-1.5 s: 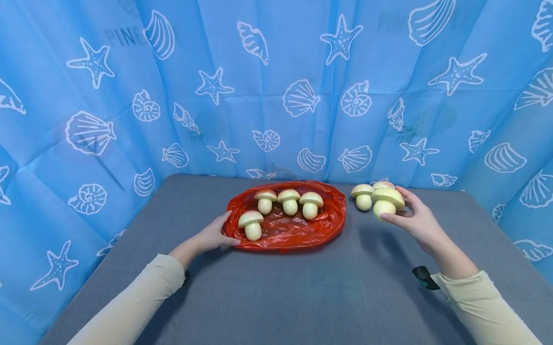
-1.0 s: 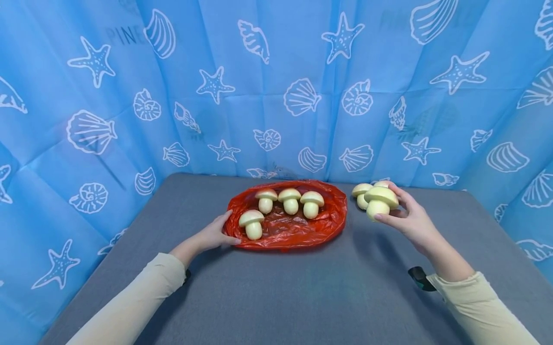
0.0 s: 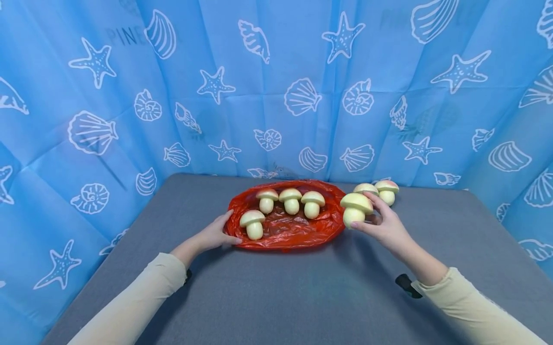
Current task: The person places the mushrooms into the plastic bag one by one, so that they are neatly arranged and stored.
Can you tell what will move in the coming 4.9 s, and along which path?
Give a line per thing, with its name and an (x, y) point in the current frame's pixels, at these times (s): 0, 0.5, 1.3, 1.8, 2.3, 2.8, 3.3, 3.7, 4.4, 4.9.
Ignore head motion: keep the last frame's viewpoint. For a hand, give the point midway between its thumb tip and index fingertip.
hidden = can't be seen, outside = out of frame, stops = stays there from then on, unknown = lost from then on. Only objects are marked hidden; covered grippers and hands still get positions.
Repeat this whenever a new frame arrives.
cream toy mushroom: (355, 209) (343, 211) (313, 214) (297, 217) (285, 223) (282, 224) (279, 221) stops
right hand: (363, 205) (350, 207) (320, 211) (303, 214) (290, 220) (289, 222) (286, 218) (287, 218) (291, 218) (307, 210)

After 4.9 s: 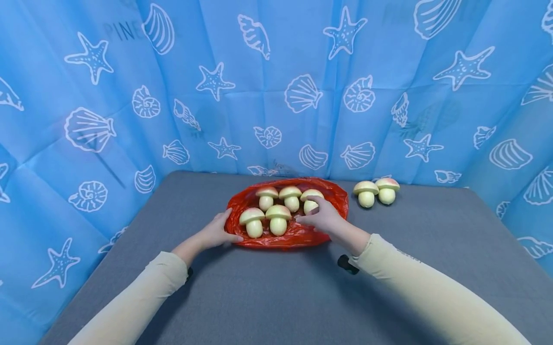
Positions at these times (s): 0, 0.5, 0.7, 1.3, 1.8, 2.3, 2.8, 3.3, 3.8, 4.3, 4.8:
right hand: (308, 208) (329, 199) (336, 197) (356, 188) (368, 183) (379, 187) (385, 191) (390, 189) (390, 190) (394, 189) (397, 190)

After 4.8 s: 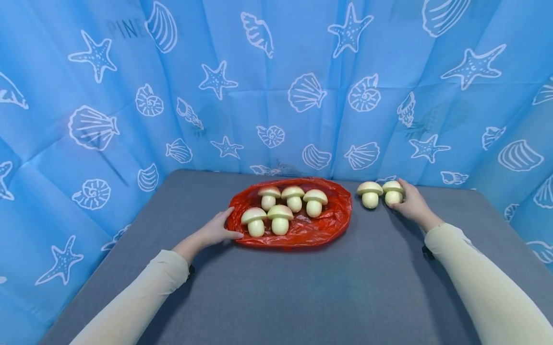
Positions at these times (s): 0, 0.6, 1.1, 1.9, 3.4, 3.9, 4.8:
cream toy mushroom: (393, 193) (402, 195) (404, 193) (403, 198) (381, 209) (364, 214) (341, 213)
right hand: (401, 191) (411, 194) (413, 193) (411, 197) (390, 210) (374, 214) (351, 213)

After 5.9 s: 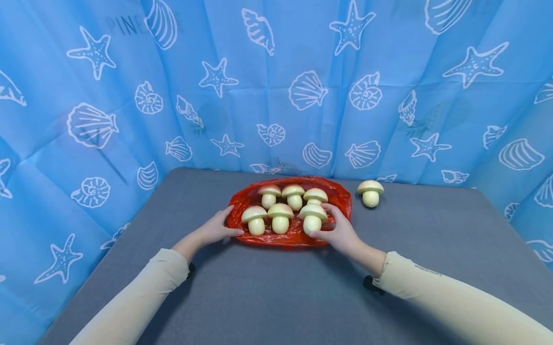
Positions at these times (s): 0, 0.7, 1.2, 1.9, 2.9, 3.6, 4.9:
right hand: (321, 218) (316, 222) (318, 219) (336, 209) (368, 191) (370, 190) (375, 190)

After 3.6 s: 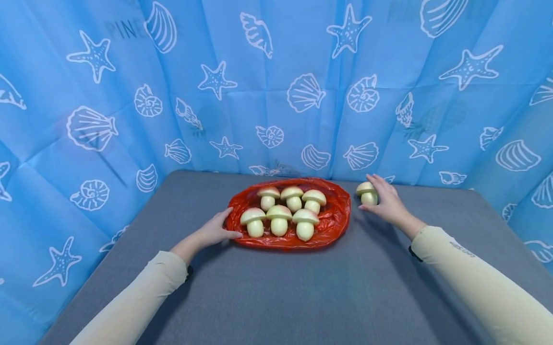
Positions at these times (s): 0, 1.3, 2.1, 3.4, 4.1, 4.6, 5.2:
cream toy mushroom: (368, 194) (368, 194) (367, 194) (376, 195) (378, 197) (378, 200) (372, 203)
right hand: (369, 191) (373, 192) (373, 194) (381, 194) (385, 195) (384, 198) (379, 202)

